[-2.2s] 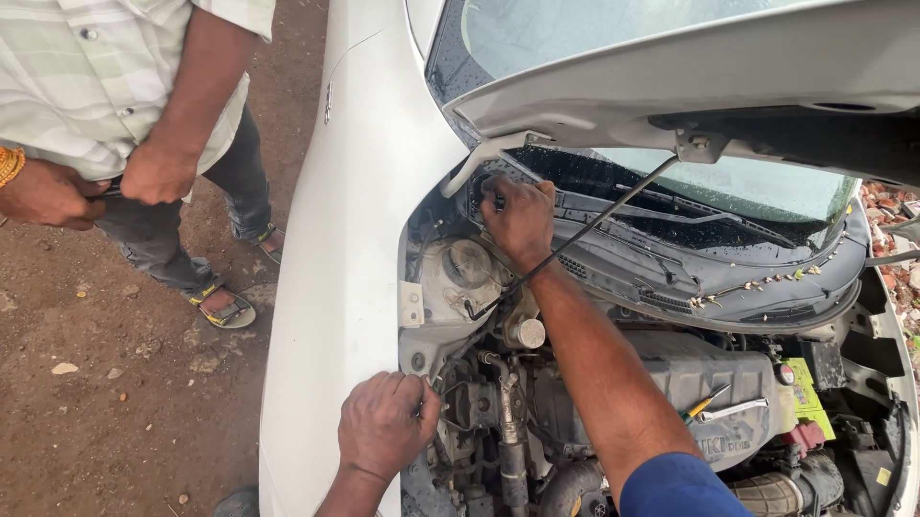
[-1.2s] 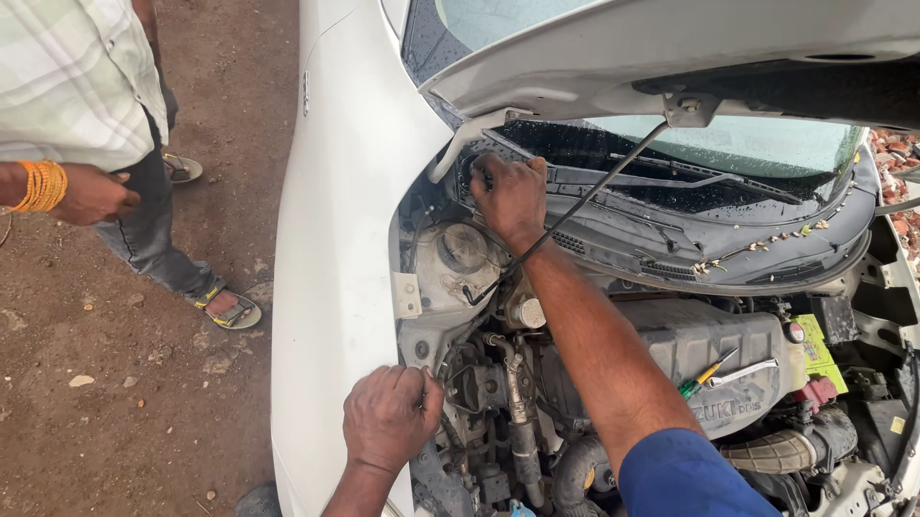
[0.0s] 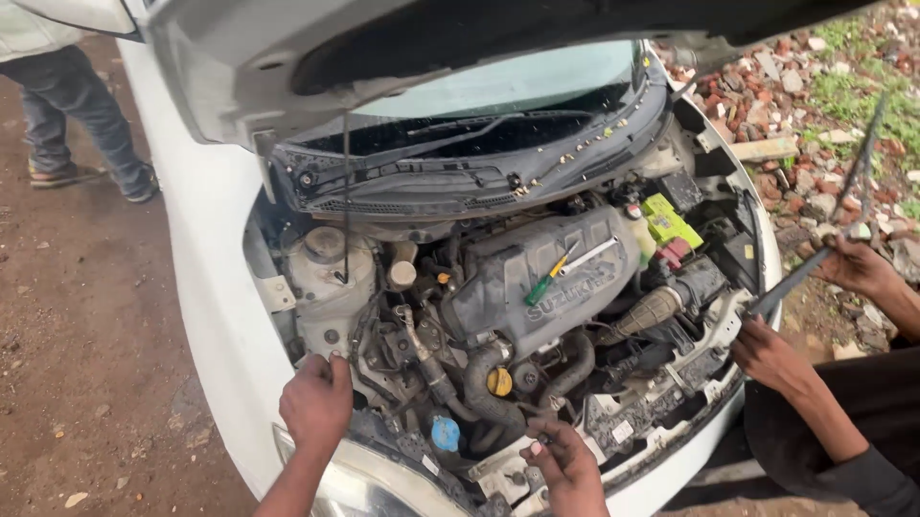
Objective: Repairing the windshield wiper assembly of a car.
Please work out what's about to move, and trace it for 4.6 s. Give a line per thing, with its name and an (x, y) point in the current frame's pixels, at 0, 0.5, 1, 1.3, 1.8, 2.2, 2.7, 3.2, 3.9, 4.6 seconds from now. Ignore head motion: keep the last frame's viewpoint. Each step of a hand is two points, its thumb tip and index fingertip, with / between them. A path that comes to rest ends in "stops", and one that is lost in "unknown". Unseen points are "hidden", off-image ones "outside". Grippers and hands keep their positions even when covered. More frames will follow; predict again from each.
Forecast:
long black wiper arm: (424, 148) (424, 148) (424, 148) (424, 148) (424, 148) (424, 148) (477, 126) (477, 149) (490, 155) (507, 164)
left hand: (343, 359)/(338, 386) (448, 486)/outside (441, 492)/(446, 488) (494, 415)/(500, 404) (500, 203)/(522, 189) (501, 199)/(523, 183) (387, 176)/(380, 169) (372, 182)/(369, 173) (379, 175)/(379, 176) (385, 160)/(387, 157)
right hand: (535, 446)/(532, 423) outside (562, 485)/(555, 481) (583, 430)/(573, 418) (566, 241)/(569, 230) (528, 190)/(534, 183) (562, 105)/(554, 110) (534, 123)/(537, 118) (551, 135)/(555, 135) (501, 177)/(506, 176)

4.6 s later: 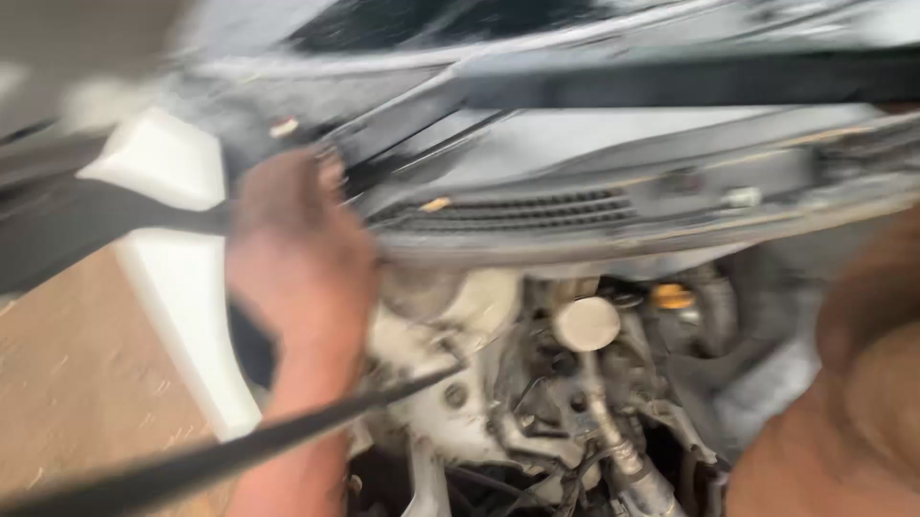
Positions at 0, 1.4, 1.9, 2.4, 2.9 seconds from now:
long black wiper arm: (676, 79) (401, 70) outside outside (831, 21)
left hand: (309, 182)/(310, 172) (358, 72)/(353, 70) (360, 109)/(337, 125) (358, 111)/(342, 136) (379, 142)/(364, 151)
right hand: (654, 121)/(669, 113) (728, 225)/(753, 211) (739, 211)/(770, 193) (729, 222)/(764, 201) outside

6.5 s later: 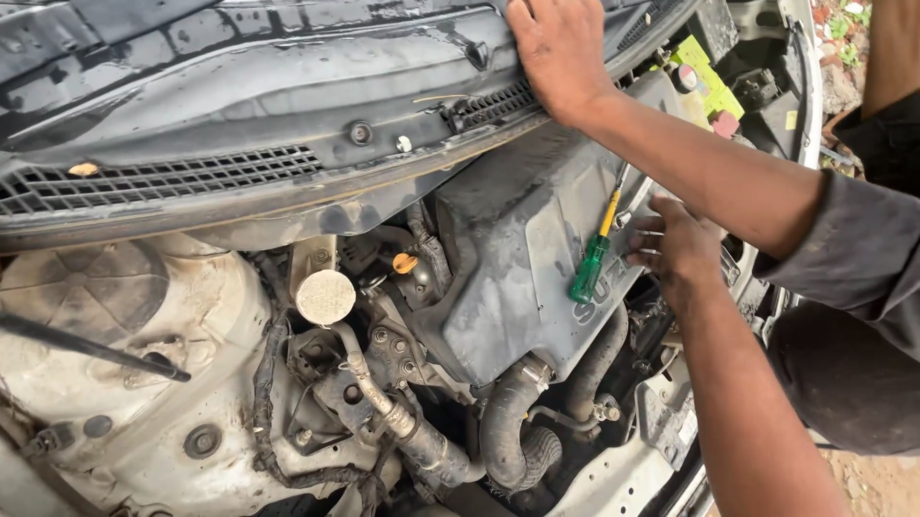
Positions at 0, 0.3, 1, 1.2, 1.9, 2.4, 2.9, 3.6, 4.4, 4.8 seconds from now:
silver ring spanner: (635, 201) (616, 190) (533, 140) (497, 118) outside outside outside outside outside outside
right hand: (526, 34)/(520, 21) (568, 9)/(572, 20) unknown

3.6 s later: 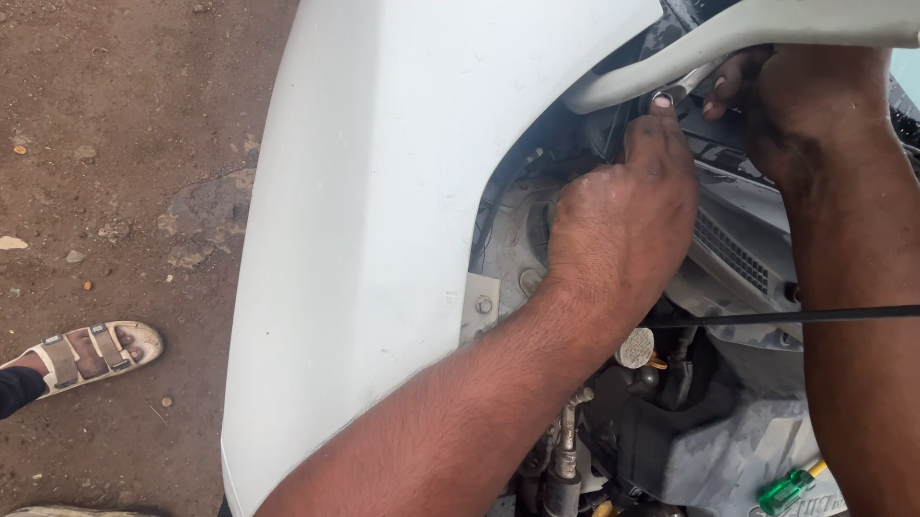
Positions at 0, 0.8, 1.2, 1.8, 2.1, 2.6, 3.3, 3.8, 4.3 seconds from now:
silver ring spanner: (704, 72) (683, 49) (661, 31) (691, 25) (702, 58) (659, 31) (656, 28) (692, 57) (665, 31)
left hand: (653, 178)/(652, 97) (656, 174)/(650, 122) (649, 181)/(640, 124) (644, 176)/(638, 109) (644, 172)/(652, 97) (647, 176)/(647, 109) (643, 171)/(626, 134) (646, 159)/(651, 89) (649, 170)/(638, 124)
right hand: outside/(751, 12) outside outside/(655, 20) outside/(679, 16) outside outside/(645, 22) (664, 3)/(653, 25) outside/(768, 2) outside/(698, 1)

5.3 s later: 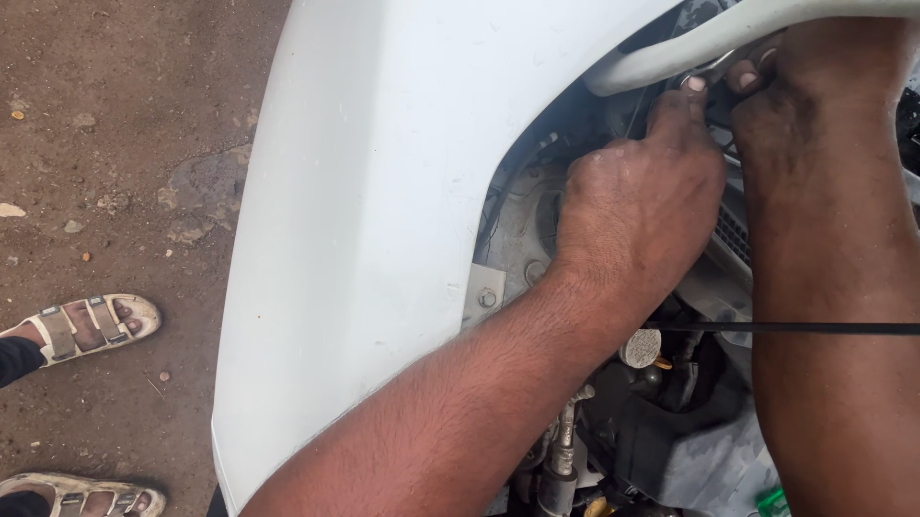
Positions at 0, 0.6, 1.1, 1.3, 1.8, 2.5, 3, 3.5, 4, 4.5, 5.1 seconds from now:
silver ring spanner: (726, 60) (703, 10) (686, 8) (689, 8) (690, 7) (737, 2) (757, 1) (748, 15) outside outside outside
left hand: (677, 152)/(680, 93) (673, 153)/(665, 118) (667, 160)/(663, 94) (667, 161)/(669, 83) (664, 169)/(645, 147) (674, 152)/(641, 154) (673, 163)/(645, 167) (683, 153)/(663, 127) (685, 169)/(668, 130) (672, 163)/(672, 90) (659, 169)/(635, 139)
right hand: outside outside outside/(783, 14) (717, 73)/(709, 84) outside/(785, 3) outside outside outside outside outside outside

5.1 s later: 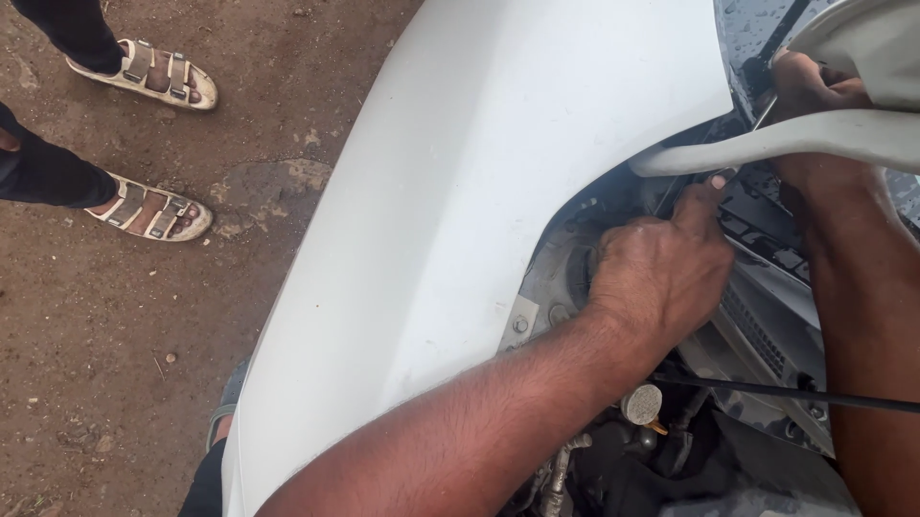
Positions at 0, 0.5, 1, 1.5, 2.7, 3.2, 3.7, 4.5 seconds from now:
silver ring spanner: (762, 115) (761, 107) (850, 186) outside outside outside outside outside
left hand: (680, 248)/(661, 218) (688, 240)/(669, 209) (688, 212)/(699, 159) (691, 196)/(694, 177) unknown
right hand: (847, 44)/(832, 70) (788, 44)/(767, 96) (871, 134)/(840, 147) (914, 431)/(899, 431) (828, 412)/(826, 421) outside outside outside

